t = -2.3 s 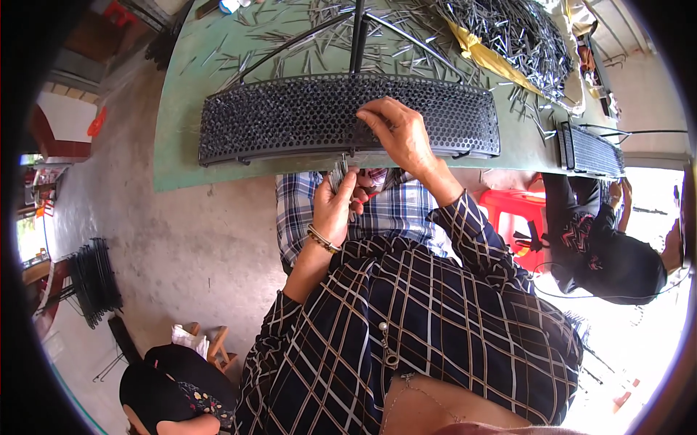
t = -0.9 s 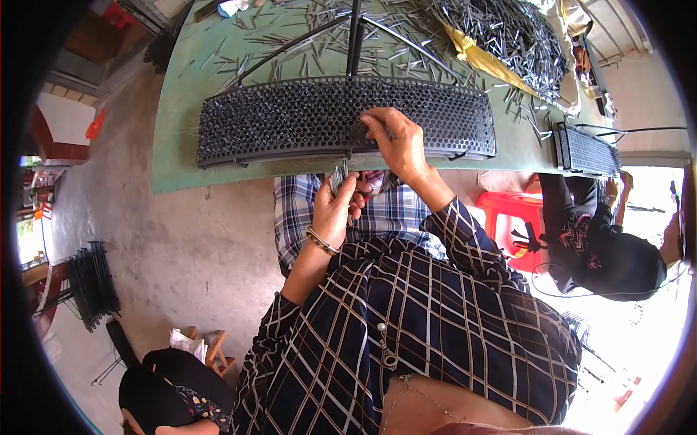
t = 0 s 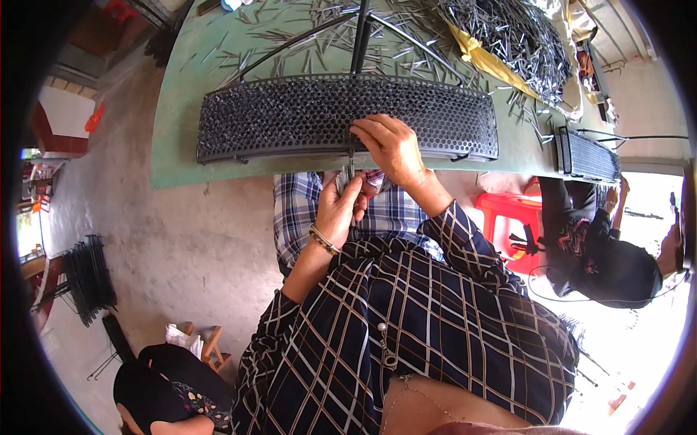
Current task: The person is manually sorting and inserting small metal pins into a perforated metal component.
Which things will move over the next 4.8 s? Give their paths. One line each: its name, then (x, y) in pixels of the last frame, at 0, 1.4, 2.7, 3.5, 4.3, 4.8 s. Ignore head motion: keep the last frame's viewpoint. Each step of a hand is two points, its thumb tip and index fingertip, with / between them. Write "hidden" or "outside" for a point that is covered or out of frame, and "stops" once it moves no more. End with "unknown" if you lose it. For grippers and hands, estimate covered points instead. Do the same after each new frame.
bundle of small metal pins: (345, 179) (386, 169) (392, 162) (394, 171) (403, 163) (421, 159)
left hand: (358, 178)/(363, 177) (398, 166)/(405, 164) (406, 159)/(414, 158) (408, 169)/(415, 169) (414, 162)/(422, 163) (435, 162)/(439, 165)
right hand: (360, 135)/(359, 124) (416, 108)/(417, 98) (427, 113)/(426, 110) (414, 120)/(414, 109) (422, 128)/(422, 122) (439, 148)/(433, 148)

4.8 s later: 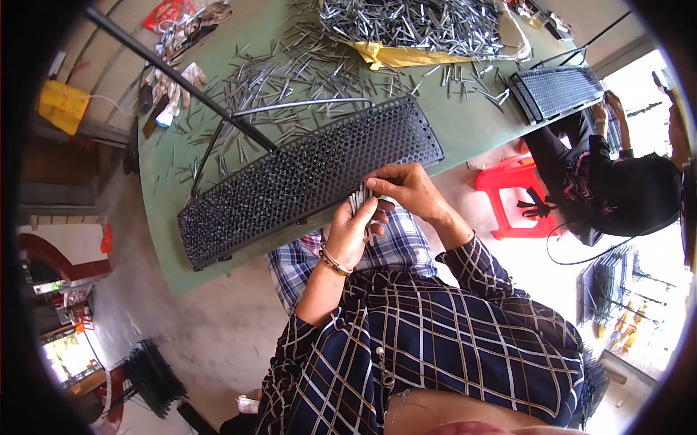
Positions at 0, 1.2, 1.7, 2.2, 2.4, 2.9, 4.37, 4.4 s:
left hand: (373, 198)/(382, 196) (377, 196)/(387, 195) (375, 193)/(386, 196) (376, 190)/(386, 189) (377, 191)/(387, 193) (379, 200)/(386, 196) (377, 189)/(386, 181) (376, 190)/(385, 181)
right hand: (372, 183)/(371, 182) (357, 127)/(353, 118) (354, 140)/(351, 128) (367, 136)/(370, 137) (363, 122)/(367, 118) (360, 131)/(361, 122) (379, 154)/(377, 152) (380, 146)/(379, 145)

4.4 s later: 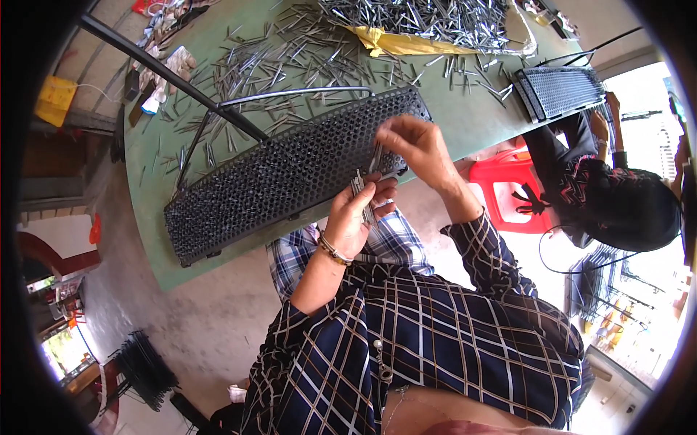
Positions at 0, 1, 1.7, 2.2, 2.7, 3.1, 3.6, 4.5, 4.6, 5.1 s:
bundle of small metal pins: (363, 194) (370, 205) (376, 204) (372, 199) (375, 198) (370, 195) (372, 198) (375, 199) (374, 198) (369, 199)
left hand: (372, 185)/(382, 176) (376, 201)/(391, 194) (383, 201)/(397, 198) (379, 197)/(392, 193) stops
right hand: (379, 140)/(377, 137) (368, 126)/(365, 115) (371, 123)/(367, 111) (370, 124)/(365, 112) (372, 126)/(370, 115) (373, 131)/(371, 122) (377, 130)/(377, 129) (370, 124)/(369, 114) (371, 123)/(370, 113) (376, 121)/(377, 112)

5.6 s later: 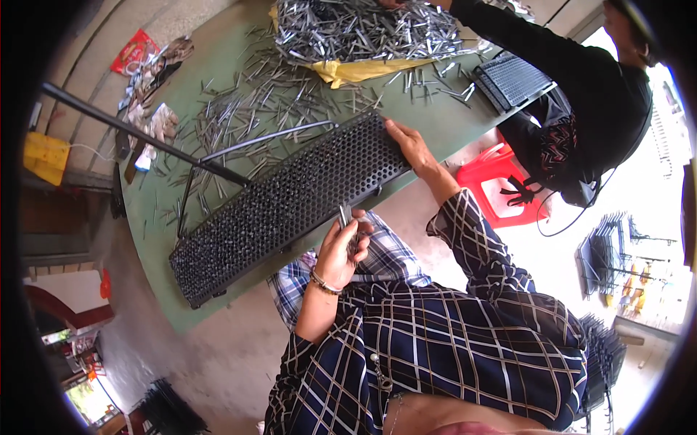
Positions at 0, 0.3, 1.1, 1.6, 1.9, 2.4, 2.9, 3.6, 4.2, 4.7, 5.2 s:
bundle of small metal pins: (347, 222) (346, 217) (349, 205) (341, 207) (341, 206) (353, 206) (354, 206) (354, 206) (353, 200) (357, 202) (359, 203)
black perforated metal rack with rod handle: (289, 207) (287, 205) (275, 212) stops
left hand: (352, 223)/(361, 214) (350, 217)/(359, 209) (353, 200)/(364, 200) (346, 205)/(360, 205) (347, 203)/(361, 204) (354, 201)/(368, 198) (356, 205)/(369, 201) (356, 206)/(368, 203) (356, 197)/(368, 194) (360, 196)/(372, 193) (361, 202)/(371, 198)
right hand: (389, 123)/(381, 120) (384, 125)/(377, 120) (346, 185)/(346, 190) (343, 194)/(345, 195) (348, 193)/(348, 195) (338, 131)/(337, 128) (328, 137)/(327, 131) (331, 152)/(324, 143) (348, 181)/(349, 181) (353, 126)/(355, 125) (346, 128)/(347, 122)

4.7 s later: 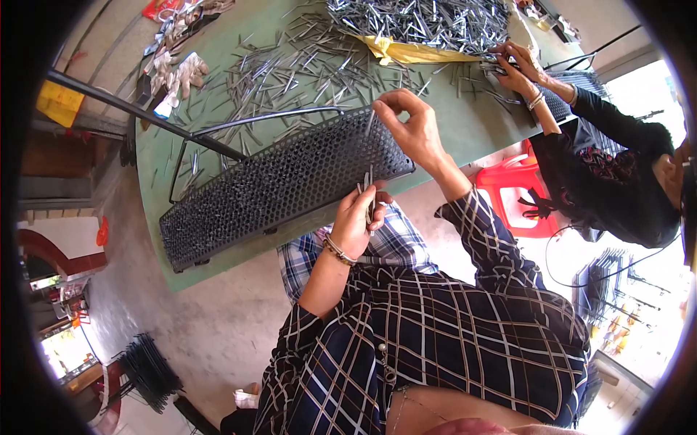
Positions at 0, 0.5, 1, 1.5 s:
right hand: (378, 109)/(380, 108) (370, 109)/(372, 103) (362, 124)/(364, 117) (366, 130)/(369, 120)

